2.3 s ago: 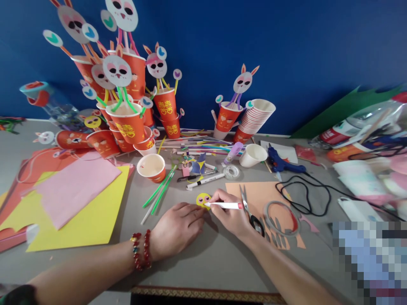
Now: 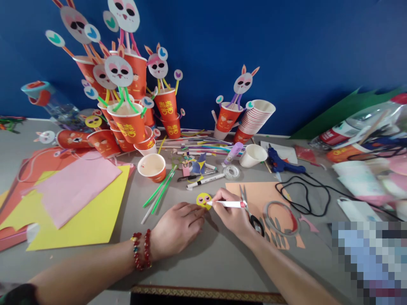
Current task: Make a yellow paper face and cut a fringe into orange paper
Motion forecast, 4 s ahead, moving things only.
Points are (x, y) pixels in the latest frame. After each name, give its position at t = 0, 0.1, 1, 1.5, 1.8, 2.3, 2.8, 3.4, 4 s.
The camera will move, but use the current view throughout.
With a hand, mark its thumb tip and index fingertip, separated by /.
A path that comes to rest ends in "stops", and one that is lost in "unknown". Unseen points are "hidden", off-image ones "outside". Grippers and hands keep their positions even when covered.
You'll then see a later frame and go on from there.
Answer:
white marker with red end: (227, 204) (226, 204) (225, 204) (225, 204) (226, 204) (226, 204) (226, 204) (230, 202) (235, 200)
right hand: (216, 201)/(216, 207) (215, 201)/(216, 207) (214, 202)/(215, 208) (215, 202)/(217, 208) (216, 202)/(216, 207) (215, 201)/(216, 207) (215, 202)/(216, 207) (218, 199)/(219, 205) (223, 194)/(223, 196)

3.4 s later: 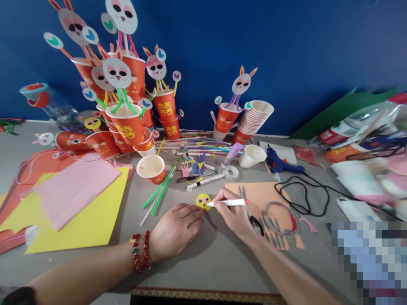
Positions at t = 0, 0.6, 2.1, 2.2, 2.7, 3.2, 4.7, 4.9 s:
white marker with red end: (229, 202) (235, 201) (225, 251) (225, 244) (233, 204) (229, 206) (232, 204) (232, 202)
left hand: (201, 229)/(204, 224) (199, 227)/(204, 225) (196, 247)/(200, 240) (196, 239)/(198, 233) (203, 231)/(210, 226) (200, 230)/(209, 222) stops
right hand: (217, 200)/(218, 206) (223, 195)/(222, 197) (212, 252)/(200, 249) (218, 236)/(206, 241) (217, 201)/(220, 206) (216, 203)/(217, 209) (217, 200)/(221, 208) (217, 198)/(220, 204)

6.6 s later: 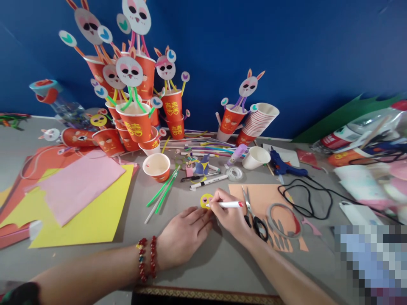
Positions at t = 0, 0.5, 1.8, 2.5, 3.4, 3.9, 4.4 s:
white marker with red end: (226, 204) (224, 205) (225, 204) (224, 205) (223, 205) (229, 202) (246, 208)
right hand: (212, 200)/(216, 207) (211, 201)/(214, 208) (212, 200)/(216, 207) (212, 201)/(216, 207) (211, 201)/(213, 207) (213, 198)/(217, 206) (229, 198)/(229, 201)

